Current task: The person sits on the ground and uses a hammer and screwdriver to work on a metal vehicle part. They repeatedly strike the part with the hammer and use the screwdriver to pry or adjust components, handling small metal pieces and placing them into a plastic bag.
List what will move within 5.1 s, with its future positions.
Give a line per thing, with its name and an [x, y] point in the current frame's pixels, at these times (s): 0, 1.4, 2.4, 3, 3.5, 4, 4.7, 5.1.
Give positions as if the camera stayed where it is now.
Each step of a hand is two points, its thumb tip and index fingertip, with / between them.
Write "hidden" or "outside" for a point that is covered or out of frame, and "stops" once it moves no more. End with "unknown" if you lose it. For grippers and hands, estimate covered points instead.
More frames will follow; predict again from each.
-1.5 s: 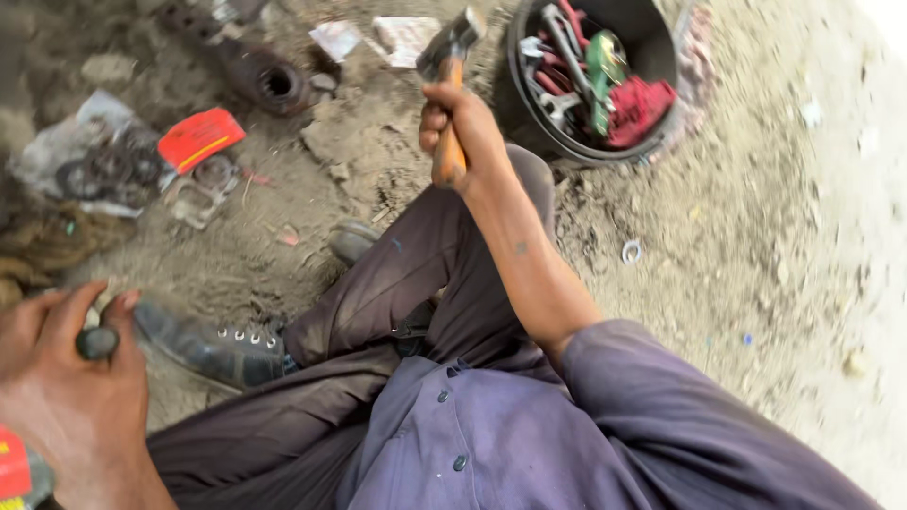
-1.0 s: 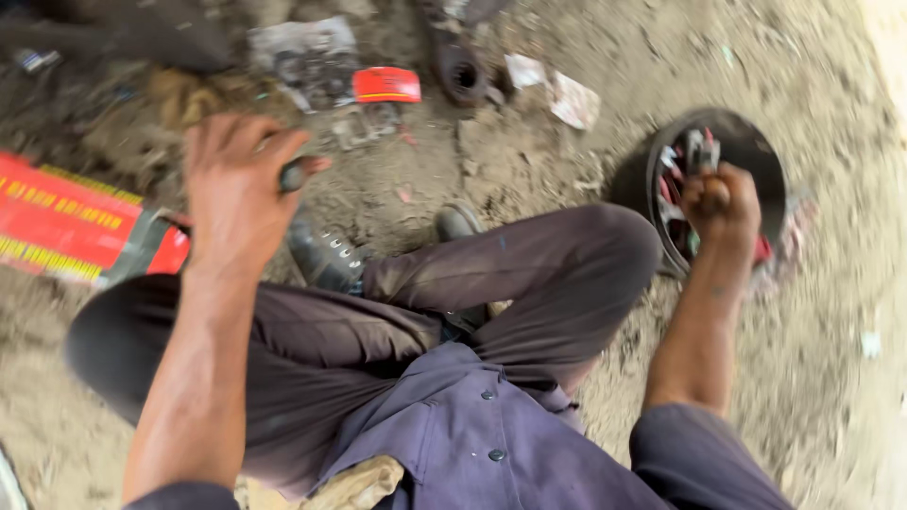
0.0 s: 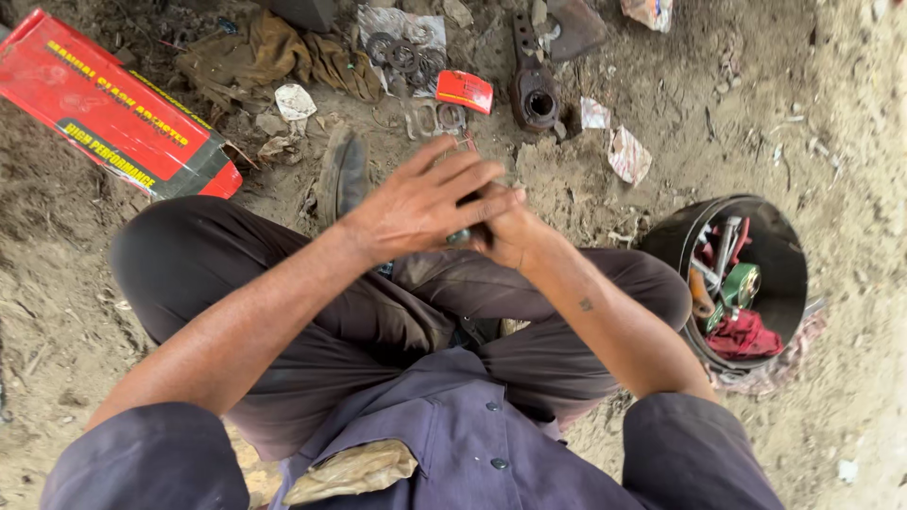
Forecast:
green-handled screwdriver: [459, 235] [542, 161] [529, 170] [521, 163] [517, 162] [512, 159] [499, 139] [503, 127]
left hand: [456, 234]/[518, 199] [447, 135]/[447, 104] unknown
right hand: [464, 162]/[433, 170] [547, 172]/[554, 181] [535, 177]/[543, 187] [527, 170]/[531, 185] [522, 168]/[522, 180] [518, 167]/[517, 181] [505, 145]/[505, 165] [510, 135]/[514, 152]

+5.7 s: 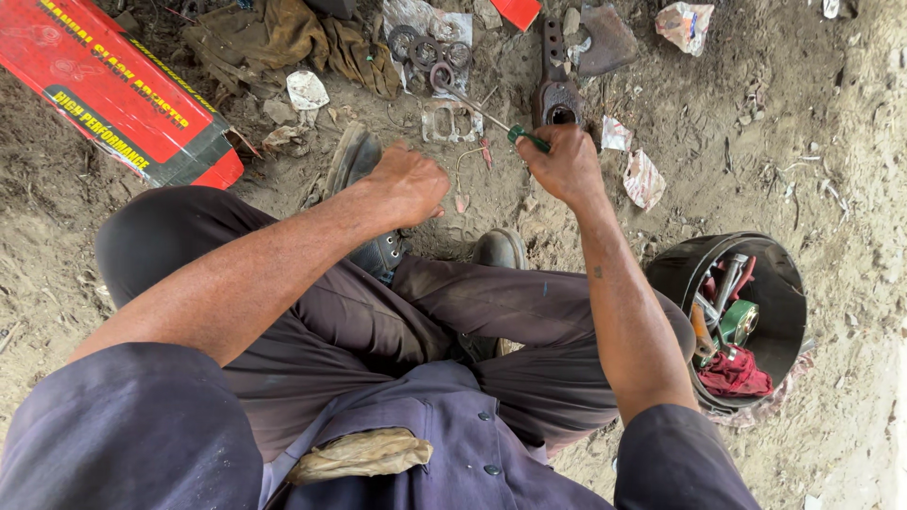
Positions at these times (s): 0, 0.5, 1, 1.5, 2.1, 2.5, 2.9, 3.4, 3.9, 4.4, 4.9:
green-handled screwdriver: [514, 133] [512, 135] [506, 126] [486, 121] [453, 132] [448, 135] [441, 133] [448, 138] [466, 139] [497, 170] [491, 140]
bunch of dark metal rings and washers: [431, 57] [431, 57] [430, 57] [420, 53] [413, 43] [410, 40] [407, 38] [406, 27] [430, 18] [431, 73] [431, 73]
left hand: [438, 219]/[417, 201] [433, 217]/[410, 199] [435, 217]/[414, 196] [439, 220]/[414, 200] [439, 215]/[419, 196] [436, 213]/[415, 199] [435, 213]/[420, 196] [434, 210]/[417, 193] [350, 114]/[349, 120] [359, 127]/[348, 141] [379, 131]/[352, 141]
right hand: [525, 143]/[531, 148] [522, 143]/[520, 152] [512, 134]/[506, 143] [496, 127]/[488, 139] [464, 137]/[447, 152] [457, 141]/[441, 152] [448, 136]/[432, 146] [451, 142]/[435, 148] [473, 155]/[458, 156] [505, 183]/[490, 188] [499, 148]/[486, 160]

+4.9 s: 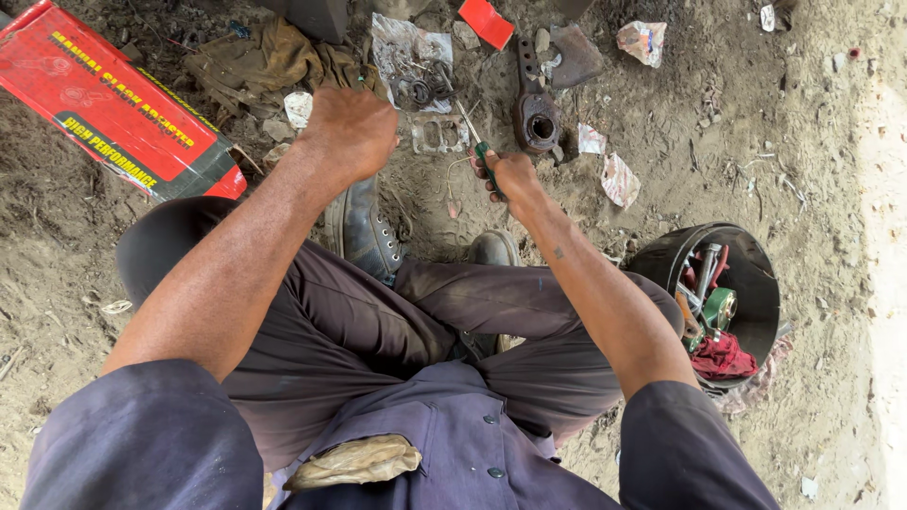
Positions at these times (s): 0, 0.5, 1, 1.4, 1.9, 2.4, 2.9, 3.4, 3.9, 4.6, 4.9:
green-handled screwdriver: [480, 147] [482, 155] [476, 149] [487, 159] [502, 161] [494, 150] [491, 157] [487, 156] [482, 152] [463, 158] [458, 156]
bunch of dark metal rings and washers: [422, 86] [422, 86] [422, 86] [422, 86] [426, 101] [426, 106] [426, 107] [417, 100] stops
left hand: [379, 142]/[354, 151] [383, 145]/[356, 154] [384, 146]/[356, 153] [382, 144]/[350, 151] [392, 149]/[356, 147] [391, 147]/[355, 148] [393, 149]/[359, 149] stops
right hand: [489, 154]/[477, 167] [490, 161]/[478, 174] [482, 156]/[470, 163] [494, 172]/[481, 172] [509, 165]/[504, 176] [502, 156]/[502, 173] [497, 162]/[494, 172] [494, 162]/[492, 165] [490, 159]/[488, 168] [475, 165]/[461, 177] [466, 161]/[454, 172]

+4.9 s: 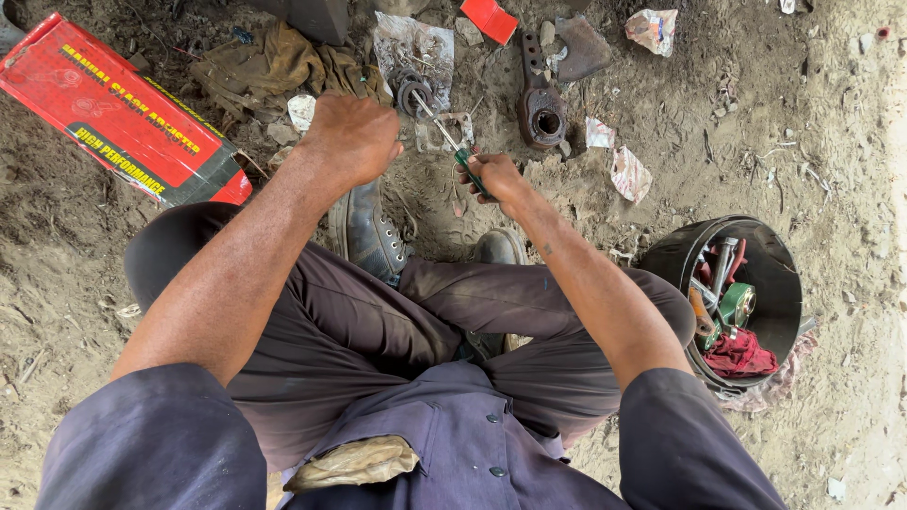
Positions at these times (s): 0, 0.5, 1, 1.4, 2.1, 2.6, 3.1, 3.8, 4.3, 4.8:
green-handled screwdriver: [462, 154] [464, 164] [471, 156] [484, 173] [487, 159] [484, 154] [473, 162] [474, 169] [480, 154] [478, 141]
bunch of dark metal rings and washers: [414, 96] [417, 83] [431, 67] [443, 90] [433, 93] [435, 96] [436, 93] [434, 88] [437, 52] [445, 38]
left hand: [396, 154]/[360, 151] [391, 149]/[355, 152] [392, 146]/[351, 149] [392, 144]/[352, 147] [394, 148]/[356, 149] [396, 150]/[357, 151] [395, 149]/[357, 151] [395, 150]/[358, 144] [395, 147]/[359, 142] [352, 103]/[322, 93]
right hand: [470, 159]/[458, 171] [471, 170]/[456, 175] [476, 164]/[462, 167] [494, 182]/[480, 189] [497, 166]/[488, 180] [494, 160]/[484, 173] [481, 168]/[466, 178] [480, 172]/[467, 180] [484, 163]/[471, 166] [486, 152]/[473, 154]

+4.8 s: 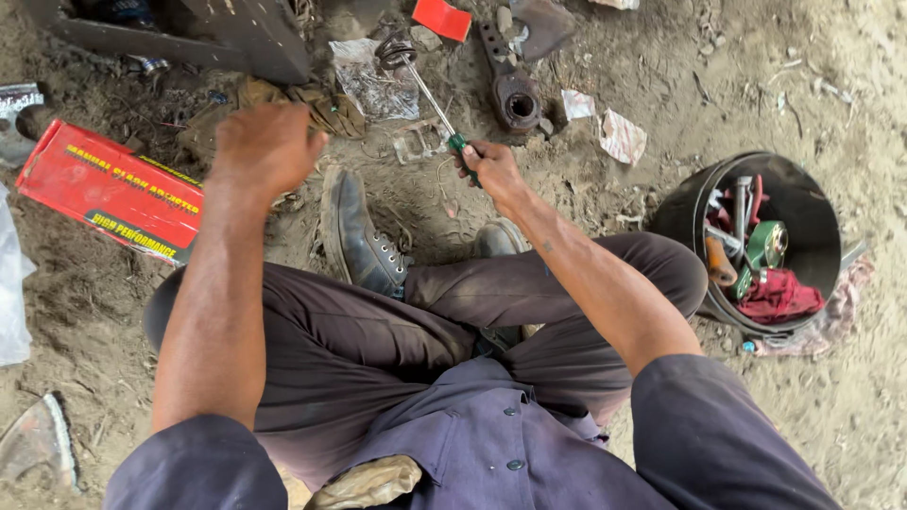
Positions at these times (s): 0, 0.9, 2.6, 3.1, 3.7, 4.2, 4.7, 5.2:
green-handled screwdriver: [456, 140] [459, 137] [471, 94] [463, 95] [470, 102] [476, 133] [460, 144] [408, 152]
bunch of dark metal rings and washers: [395, 51] [389, 53] hidden hidden [392, 14] [396, 46] [371, 64] [289, 88]
clear plastic bag: [13, 280] [13, 280] [13, 280] [13, 280] [13, 280] [13, 280] [41, 178] [183, 153]
left hand: [322, 135]/[293, 132] [219, 133]/[176, 98] unknown
right hand: [466, 149]/[455, 154] [466, 147]/[457, 151] [467, 105]/[455, 104] [452, 102]/[441, 100] [483, 117]/[471, 111] [487, 145]/[475, 146] [469, 154]/[458, 159] [422, 162]/[412, 167]

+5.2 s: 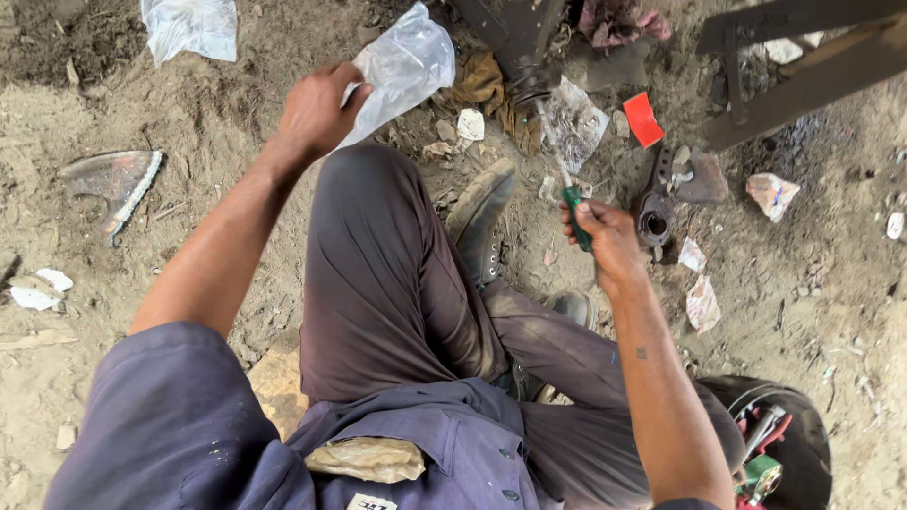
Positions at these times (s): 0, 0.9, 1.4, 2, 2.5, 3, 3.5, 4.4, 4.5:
green-handled screwdriver: [571, 194] [495, 139] [634, 229] [788, 376] [758, 355] [756, 344] [776, 320] [759, 317] [762, 319]
bunch of dark metal rings and washers: [531, 88] [588, 125] [623, 148] [812, 281] [777, 276] [749, 272] [742, 258] [735, 259] [737, 264]
clear plastic bag: [401, 68] [404, 61] [518, 48] [792, 216] [729, 256] [732, 243] [735, 240] [741, 244] [741, 244]
left hand: [363, 93]/[357, 88] [404, 128]/[382, 86] [450, 68]/[447, 58] [751, 206]/[751, 205] [699, 240]/[704, 244] [702, 228]/[720, 229] [696, 223]/[716, 226] [644, 182]/[654, 169] [643, 181]/[652, 168]
right hand: [577, 209]/[562, 206] [498, 149]/[492, 161] [640, 245]/[621, 244] [798, 386]/[773, 377] [766, 365]/[748, 358] [762, 352]/[745, 355] [783, 330]/[780, 333] [764, 326]/[758, 331] [768, 330]/[761, 339]

